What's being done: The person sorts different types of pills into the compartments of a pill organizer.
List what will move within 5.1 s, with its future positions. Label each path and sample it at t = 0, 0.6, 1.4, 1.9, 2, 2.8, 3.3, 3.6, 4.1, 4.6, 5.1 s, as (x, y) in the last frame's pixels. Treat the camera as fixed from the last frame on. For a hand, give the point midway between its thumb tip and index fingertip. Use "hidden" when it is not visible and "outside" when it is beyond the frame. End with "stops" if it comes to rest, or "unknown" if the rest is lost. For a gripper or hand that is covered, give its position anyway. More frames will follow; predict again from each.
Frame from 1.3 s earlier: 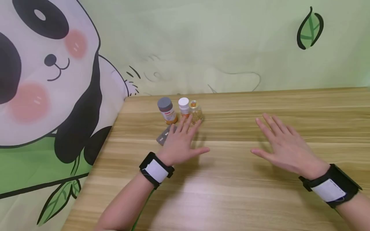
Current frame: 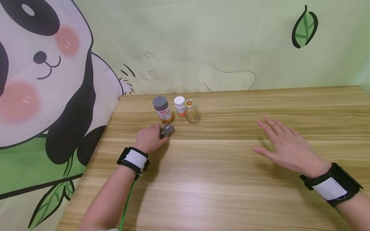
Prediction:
gray pill organizer: (164, 133) (173, 135) (211, 149) (225, 155) stops
left hand: (164, 132) (173, 137) (207, 148) (220, 152) (220, 152) (220, 152) (220, 152) (219, 153) (209, 136) (187, 109) (190, 109)
right hand: (249, 134) (249, 134) (245, 137) (228, 148) (226, 151) (227, 153) (228, 139) (228, 139) (229, 139) (238, 137) (238, 136)

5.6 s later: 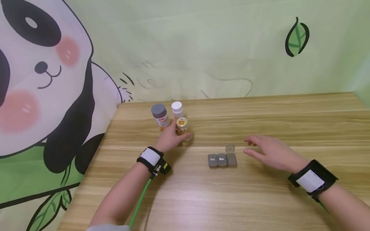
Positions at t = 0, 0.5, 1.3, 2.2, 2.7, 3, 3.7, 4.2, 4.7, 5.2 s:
clear bottle of yellow capsules: (183, 131) (185, 155) (226, 184) (232, 184) stops
gold bottle cap: (182, 122) (184, 147) (227, 178) (233, 179) (232, 178) (232, 179) (233, 182) (233, 180) stops
left hand: (185, 126) (187, 151) (223, 179) (230, 182) (228, 181) (228, 182) (229, 184) (228, 182) stops
right hand: (238, 143) (242, 148) (236, 166) (224, 178) (224, 176) (225, 177) (224, 180) (235, 174) (225, 177) (224, 175)

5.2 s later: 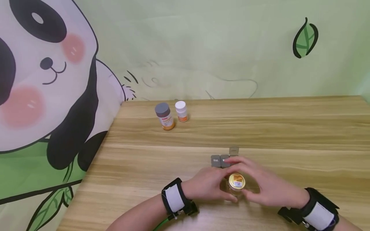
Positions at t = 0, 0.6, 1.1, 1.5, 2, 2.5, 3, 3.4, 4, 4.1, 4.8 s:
gold bottle cap: (236, 181) (237, 181) (236, 181) (236, 181) (236, 182) (236, 182) (236, 181) (242, 176) (265, 168) (271, 168) (273, 175)
right hand: (228, 176) (232, 181) (228, 177) (229, 175) (229, 178) (228, 177) (228, 177) (233, 172) (256, 167) (259, 168) (260, 170)

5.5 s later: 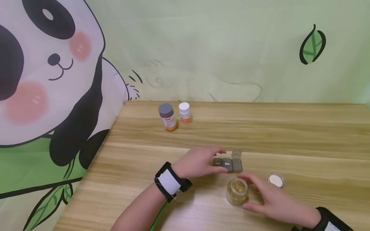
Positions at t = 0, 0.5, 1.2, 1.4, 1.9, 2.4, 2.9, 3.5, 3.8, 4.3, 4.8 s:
clear bottle of yellow capsules: (237, 192) (237, 191) (254, 178) (261, 168) (255, 164) (254, 164) (253, 164) stops
right hand: (233, 184) (229, 185) (243, 173) (248, 165) (246, 162) (245, 161) (242, 159) stops

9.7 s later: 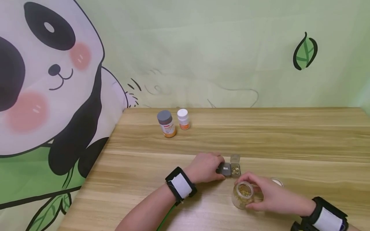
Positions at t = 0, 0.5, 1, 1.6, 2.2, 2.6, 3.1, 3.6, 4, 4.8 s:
gold bottle cap: (276, 184) (276, 184) (276, 184) (273, 182) (250, 175) (245, 186) stops
left hand: (218, 167) (218, 166) (232, 182) (236, 189) (236, 189) (239, 185) (237, 188) stops
right hand: (235, 189) (237, 185) (261, 179) (257, 178) (244, 170) (241, 182) (237, 183) (231, 182) (239, 180) (236, 180)

